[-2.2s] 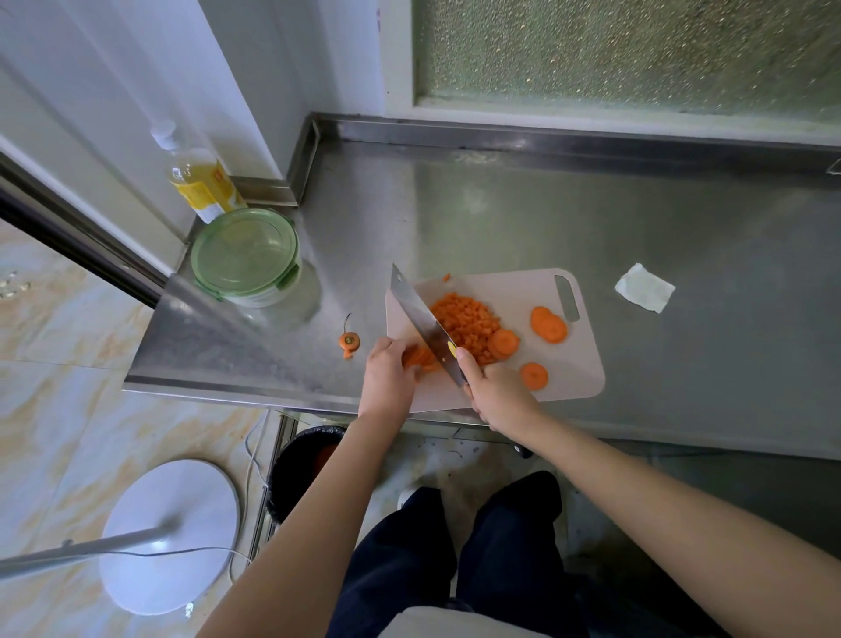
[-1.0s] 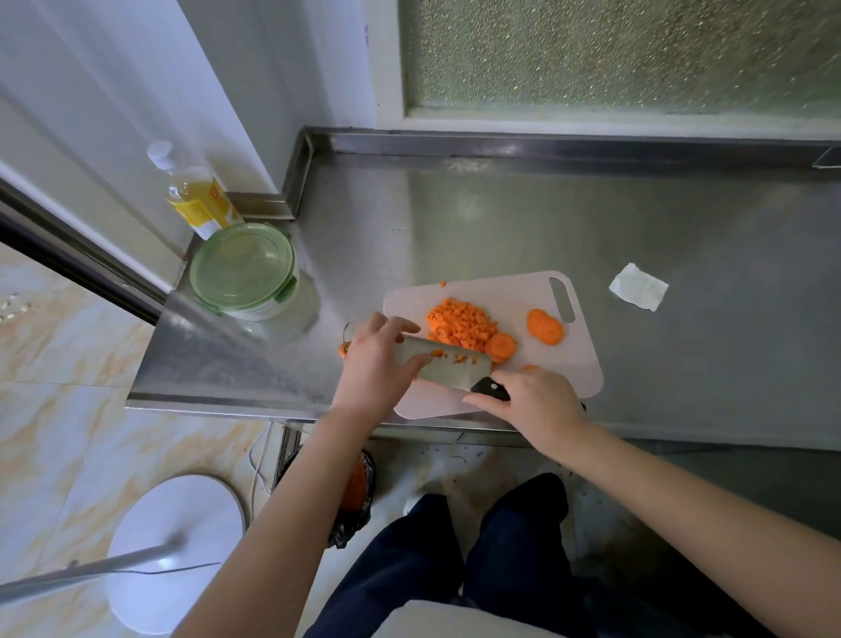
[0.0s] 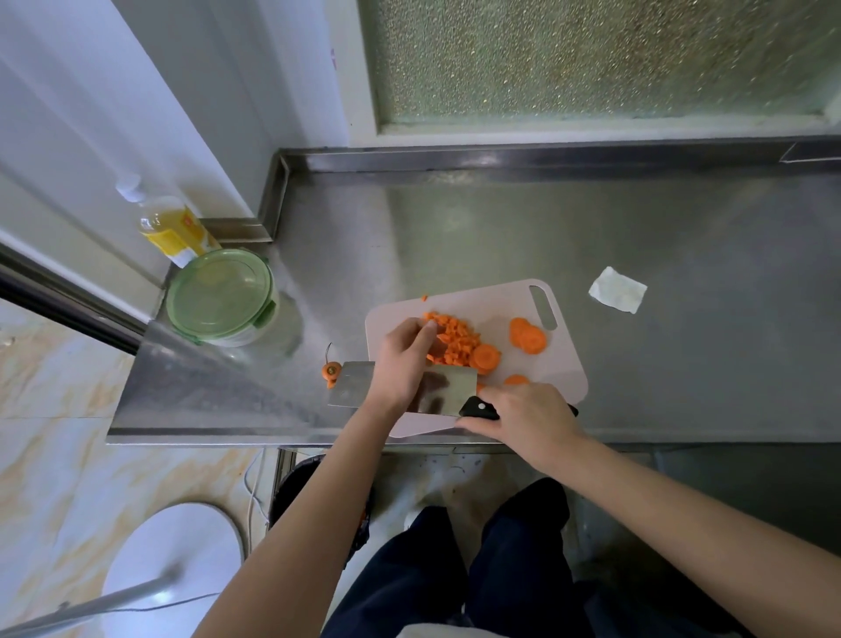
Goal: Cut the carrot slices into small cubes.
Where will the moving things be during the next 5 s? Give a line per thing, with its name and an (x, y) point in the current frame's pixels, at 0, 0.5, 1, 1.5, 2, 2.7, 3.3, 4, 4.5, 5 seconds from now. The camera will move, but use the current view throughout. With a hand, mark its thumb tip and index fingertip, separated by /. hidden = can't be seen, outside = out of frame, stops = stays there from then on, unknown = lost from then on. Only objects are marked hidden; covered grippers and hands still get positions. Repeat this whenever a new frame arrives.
kitchen knife with black handle: (420, 389) (428, 360) (411, 341) (410, 337) (415, 318) (423, 314) (414, 332) (398, 344) stops
left hand: (430, 320)/(444, 337) (378, 349)/(389, 338) (417, 383)/(399, 355) (405, 382)/(399, 367) (432, 385)/(410, 368) (406, 381)/(407, 377) (413, 386)/(402, 361) (397, 378)/(398, 369) stops
right hand: (454, 414)/(489, 413) (456, 387)/(479, 396) (444, 376)/(467, 416) (438, 368)/(458, 414) (446, 351)/(458, 396) (451, 350)/(466, 396) (442, 363)/(464, 407) (430, 365)/(452, 411) (418, 374)/(441, 418) (424, 365)/(444, 410)

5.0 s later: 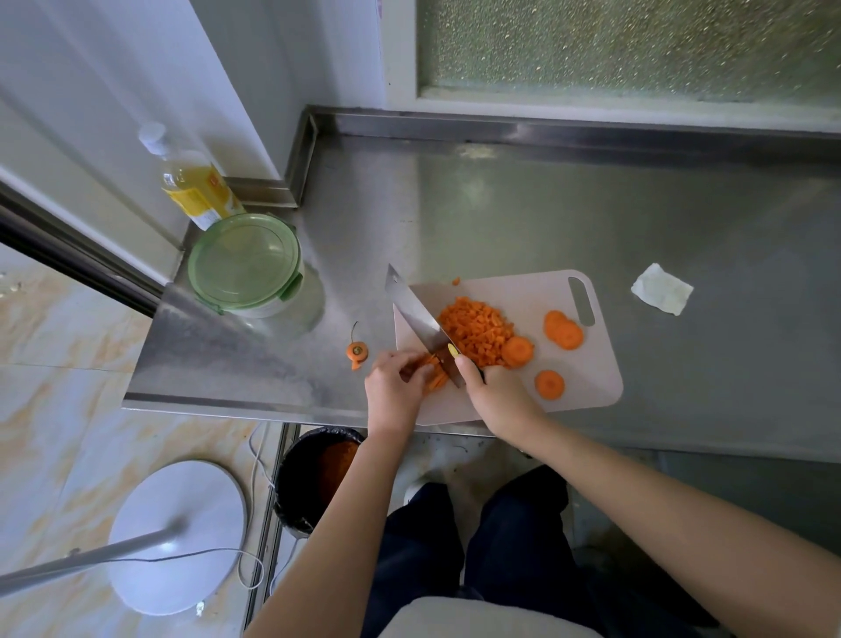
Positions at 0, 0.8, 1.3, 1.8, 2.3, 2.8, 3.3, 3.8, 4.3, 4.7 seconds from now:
left hand: (427, 366)/(424, 353) (421, 367)/(420, 359) (420, 368)/(421, 361) (421, 368)/(422, 358) (423, 365)/(420, 353) (418, 363)/(418, 351) (421, 362)/(425, 356) (417, 363)/(425, 356) (442, 379)/(435, 365) (429, 381)/(428, 379)
right hand: (457, 354)/(475, 402) (460, 362)/(478, 411) (449, 360)/(467, 407) (454, 350)/(467, 397) (467, 348)/(481, 400) (470, 362)/(490, 417) (457, 368)/(472, 420) (441, 371)/(453, 415) (451, 359)/(455, 396) (455, 358)/(461, 405)

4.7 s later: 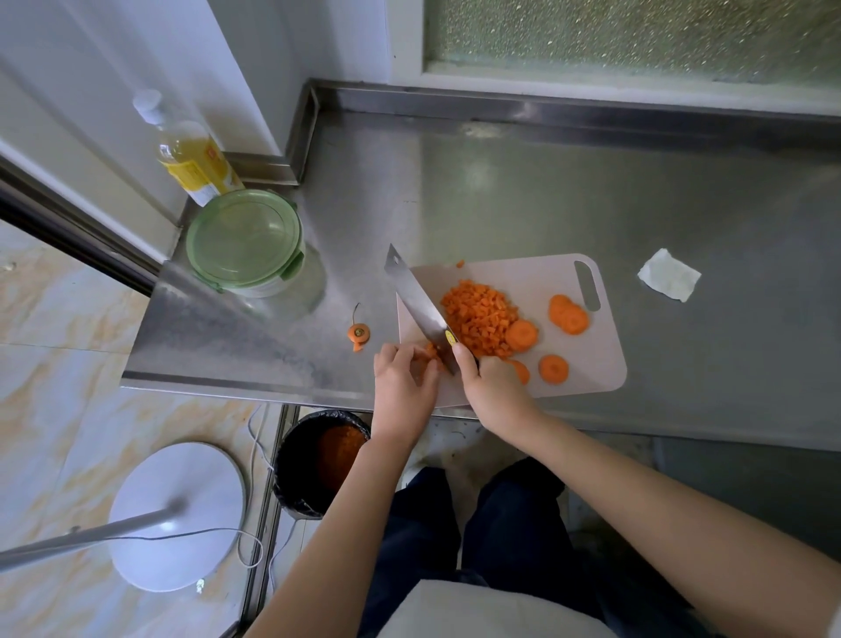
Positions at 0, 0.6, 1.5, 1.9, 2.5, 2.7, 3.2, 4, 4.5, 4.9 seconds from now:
kitchen knife with black handle: (423, 309) (430, 310) (412, 317) (427, 305) (419, 322) (410, 320) (437, 299) (489, 288) (536, 256) (564, 249)
left hand: (431, 364)/(431, 362) (430, 373)/(424, 363) (425, 374)/(429, 367) (431, 364)/(439, 357) (421, 368)/(426, 366) (423, 368)/(427, 368) (403, 361)/(404, 334) (448, 370)/(438, 337) (488, 364)/(481, 346) (514, 384)/(513, 355)
right hand: (459, 341)/(464, 388) (465, 340)/(481, 391) (443, 344)/(458, 390) (461, 332)/(475, 382) (454, 348)/(468, 395) (443, 350)/(454, 387) (472, 331)/(482, 384) (522, 334)/(526, 385) (570, 306)/(581, 357) (594, 294)/(596, 339)

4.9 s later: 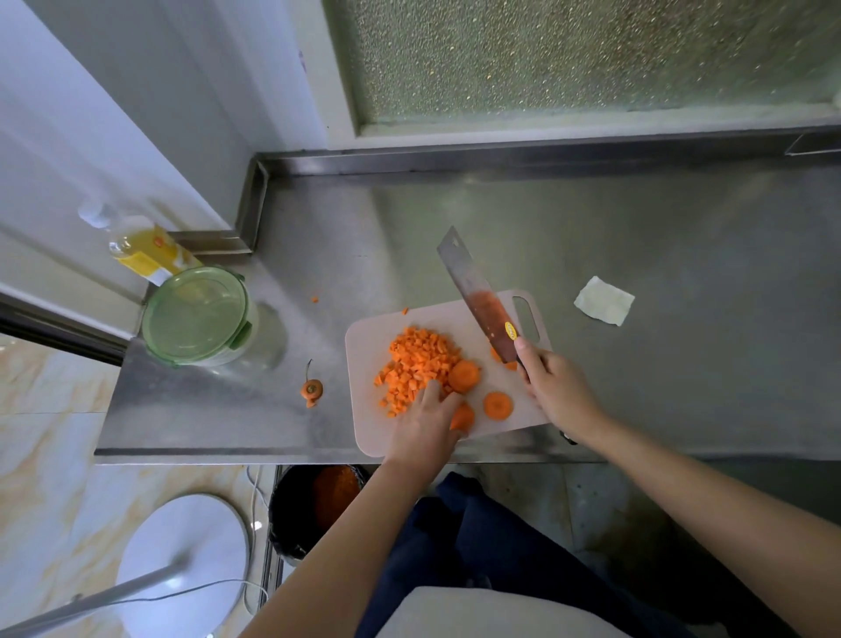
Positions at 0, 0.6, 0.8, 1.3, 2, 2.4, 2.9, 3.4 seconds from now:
kitchen knife with black handle: (481, 299) (422, 348) (377, 385) (397, 368) (386, 377) (382, 374) (371, 377) (368, 376)
round carrot slice stack: (460, 418) (372, 403) (344, 410) (360, 407) (387, 409) stops
left hand: (460, 425)/(459, 395) (389, 411)/(371, 393) (359, 413)/(344, 400) (375, 408)/(358, 396) (395, 407)/(376, 393) (383, 409)/(378, 398) stops
right hand: (516, 337)/(517, 382) (460, 371)/(488, 415) (408, 410)/(435, 442) (426, 402)/(455, 428) (413, 418)/(432, 430) (417, 401)/(445, 439) (409, 402)/(438, 427) (407, 401)/(434, 423)

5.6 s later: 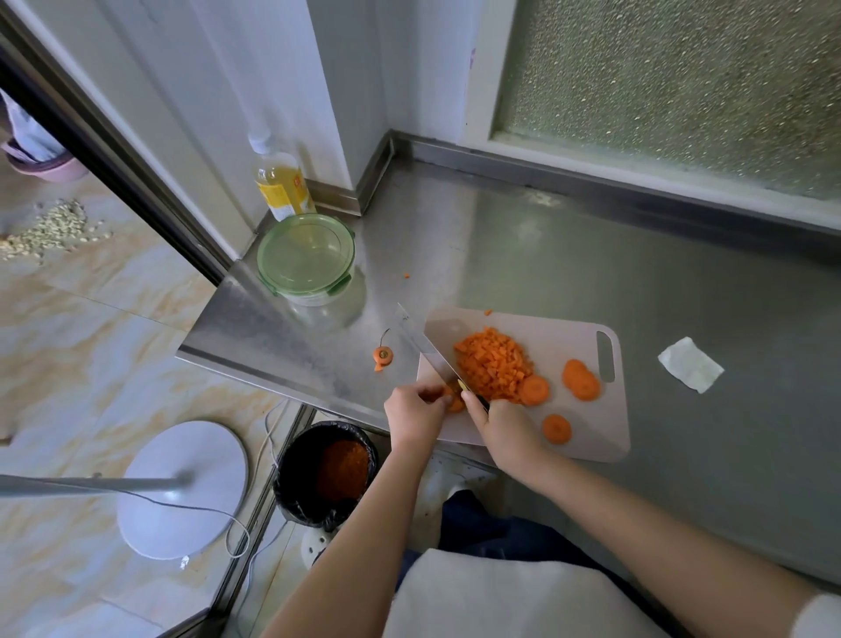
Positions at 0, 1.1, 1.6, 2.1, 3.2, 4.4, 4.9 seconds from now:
kitchen knife with black handle: (435, 357) (447, 365) (446, 366) (438, 359) (444, 370) (443, 360) (444, 371)
right hand: (467, 392)/(482, 426) (478, 389)/(496, 434) (509, 410)/(510, 365) (469, 387)/(484, 428) (474, 398)/(488, 434) (474, 387)/(489, 429) (476, 398)/(492, 431)

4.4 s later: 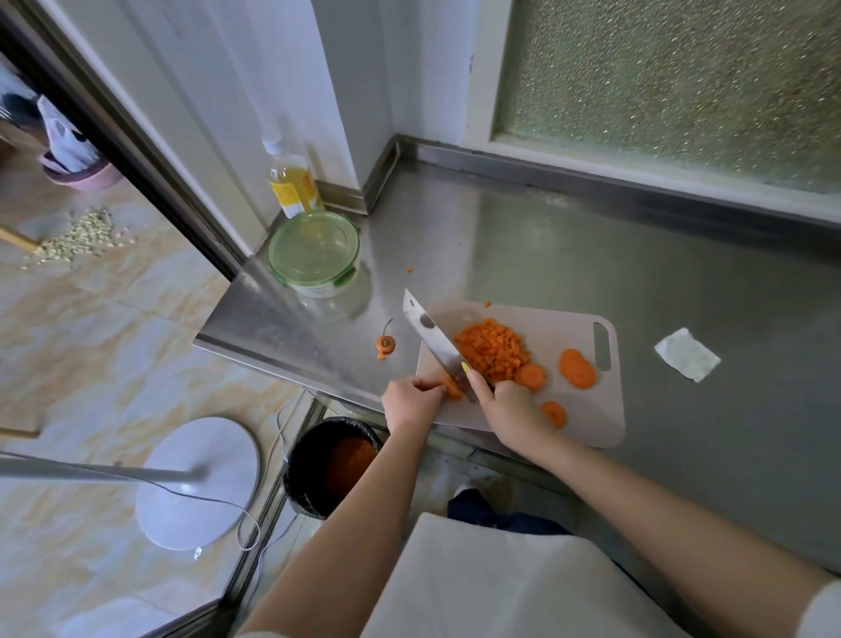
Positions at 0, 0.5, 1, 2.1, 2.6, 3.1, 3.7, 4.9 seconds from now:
kitchen knife with black handle: (442, 346) (442, 357) (432, 354) (444, 356) (433, 355) (432, 347) (478, 318) (480, 329)
right hand: (470, 372)/(485, 413) (472, 382)/(488, 415) (465, 381)/(479, 416) (472, 378)/(493, 430) (463, 388)/(483, 426) (463, 379)/(481, 417) (507, 344)/(526, 388) (505, 357)/(524, 401)

